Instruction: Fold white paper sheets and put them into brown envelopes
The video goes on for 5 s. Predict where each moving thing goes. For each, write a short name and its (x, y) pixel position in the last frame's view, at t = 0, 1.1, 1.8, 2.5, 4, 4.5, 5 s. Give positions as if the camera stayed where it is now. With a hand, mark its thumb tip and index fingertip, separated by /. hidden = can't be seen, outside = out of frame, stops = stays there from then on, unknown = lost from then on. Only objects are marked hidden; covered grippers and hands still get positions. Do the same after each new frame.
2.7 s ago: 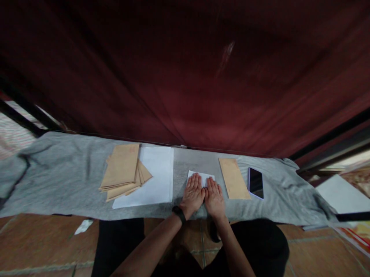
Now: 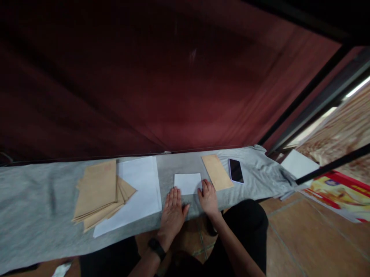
folded white paper sheet: (188, 184) (189, 183) (189, 192) (186, 187) (188, 182) stops
left hand: (187, 205)/(179, 191) (182, 201)/(181, 189) (181, 189)/(178, 186) (178, 193)/(174, 191) (180, 189)/(180, 185) (186, 188)/(181, 177) (181, 191)/(179, 179)
right hand: (200, 190)/(201, 181) (198, 185)/(200, 191) (201, 187)/(202, 190) (200, 184)/(201, 190) (193, 190)/(193, 181) (193, 191)/(192, 182) (186, 187)/(184, 178)

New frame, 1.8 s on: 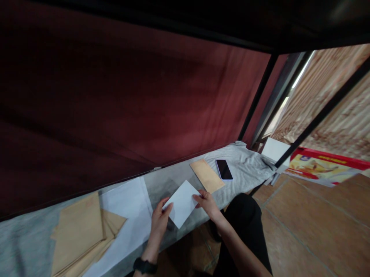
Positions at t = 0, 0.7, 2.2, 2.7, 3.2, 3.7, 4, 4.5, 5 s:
folded white paper sheet: (182, 204) (179, 200) (180, 195) (180, 194) (181, 193) (178, 196) stops
left hand: (173, 203)/(170, 201) (171, 209)/(168, 208) (174, 204)/(174, 200) (180, 201)/(173, 191) (176, 205)/(171, 194) (178, 204)/(171, 194) (179, 204)/(171, 194) (183, 220)/(175, 207) (184, 225)/(176, 211)
right hand: (192, 195)/(194, 199) (191, 193)/(194, 198) (187, 201)/(185, 192) (188, 202)/(185, 193) (180, 199)/(177, 192) (184, 193)/(184, 184) (189, 195)/(189, 185) (189, 195)/(189, 185) (185, 191)/(180, 184)

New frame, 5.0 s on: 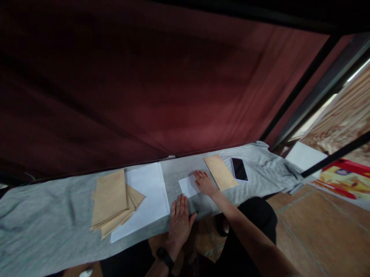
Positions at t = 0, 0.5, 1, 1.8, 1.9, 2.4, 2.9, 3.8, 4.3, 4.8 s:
folded white paper sheet: (191, 185) (189, 170) (194, 187) (192, 187) (192, 187) (194, 185) (195, 187) stops
left hand: (194, 213)/(188, 199) (181, 209)/(175, 195) (191, 201)/(190, 189) (193, 197)/(187, 185) (193, 198)/(186, 185) (190, 200)/(190, 188) (190, 202)/(188, 190) (192, 194)/(188, 183) stops
right hand: (198, 182)/(193, 175) (198, 172)/(194, 172) (201, 196)/(197, 192) (198, 188)/(200, 177) (197, 188)/(200, 178) (194, 203)/(194, 189) (191, 200)/(189, 189) (199, 190)/(200, 179) (196, 192)/(196, 183) (197, 191)/(200, 179)

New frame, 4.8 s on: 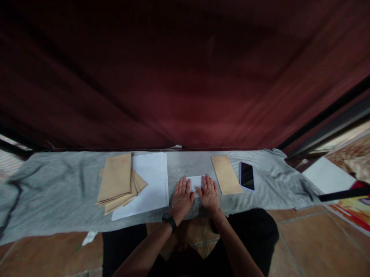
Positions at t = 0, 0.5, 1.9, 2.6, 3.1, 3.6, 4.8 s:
left hand: (192, 193)/(189, 181) (192, 205)/(195, 193) (192, 215)/(192, 197) (196, 196)/(192, 183) (196, 199)/(190, 186) (121, 179)/(100, 177) (125, 189)/(112, 194)
right hand: (198, 189)/(204, 178) (198, 190)/(204, 178) (204, 204)/(205, 191) (203, 198)/(202, 186) (198, 192)/(199, 180) (195, 193)/(199, 180) (195, 192)/(200, 180)

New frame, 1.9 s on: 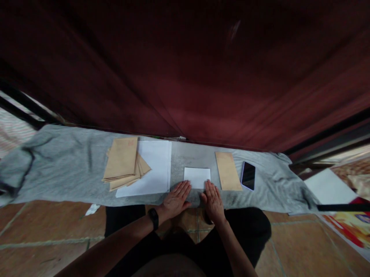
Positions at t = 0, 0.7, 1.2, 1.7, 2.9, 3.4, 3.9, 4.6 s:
brown envelope: (121, 158) (121, 158) (121, 158) (120, 158) (119, 158) (157, 174) (164, 180) (168, 186)
left hand: (190, 204)/(192, 188) (196, 187)/(194, 174) (195, 190)/(191, 177) (126, 161)/(106, 155) (130, 170)/(118, 173) (171, 184)/(165, 188) (177, 193)/(173, 196) (181, 202)/(185, 176)
right hand: (202, 196)/(206, 183) (202, 190)/(203, 179) (199, 183)/(200, 173) (195, 184)/(201, 173) (195, 184)/(201, 173) (199, 181)/(201, 172) (186, 185)/(184, 186) (190, 191)/(189, 193)

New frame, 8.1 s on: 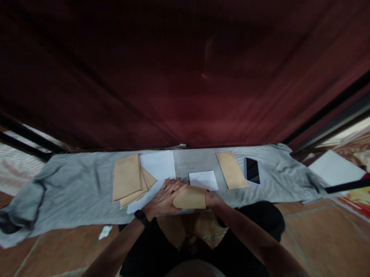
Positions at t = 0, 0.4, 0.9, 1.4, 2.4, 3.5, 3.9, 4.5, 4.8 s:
folded white paper sheet: (203, 180) (203, 180) (203, 180) (204, 179) (215, 187) (205, 183) (205, 184) hidden hidden
brown envelope: (183, 195) (182, 193) (178, 192) (177, 191) (177, 190) (182, 192) (184, 192) (192, 181) (189, 184)
left hand: (179, 210)/(186, 186) (184, 204)/(189, 182) (182, 200)/(181, 179) (181, 200)/(180, 179) (183, 200)/(179, 179) (186, 204)/(186, 180) (188, 204)/(188, 180) (180, 197)/(177, 191) (187, 191)/(189, 188)

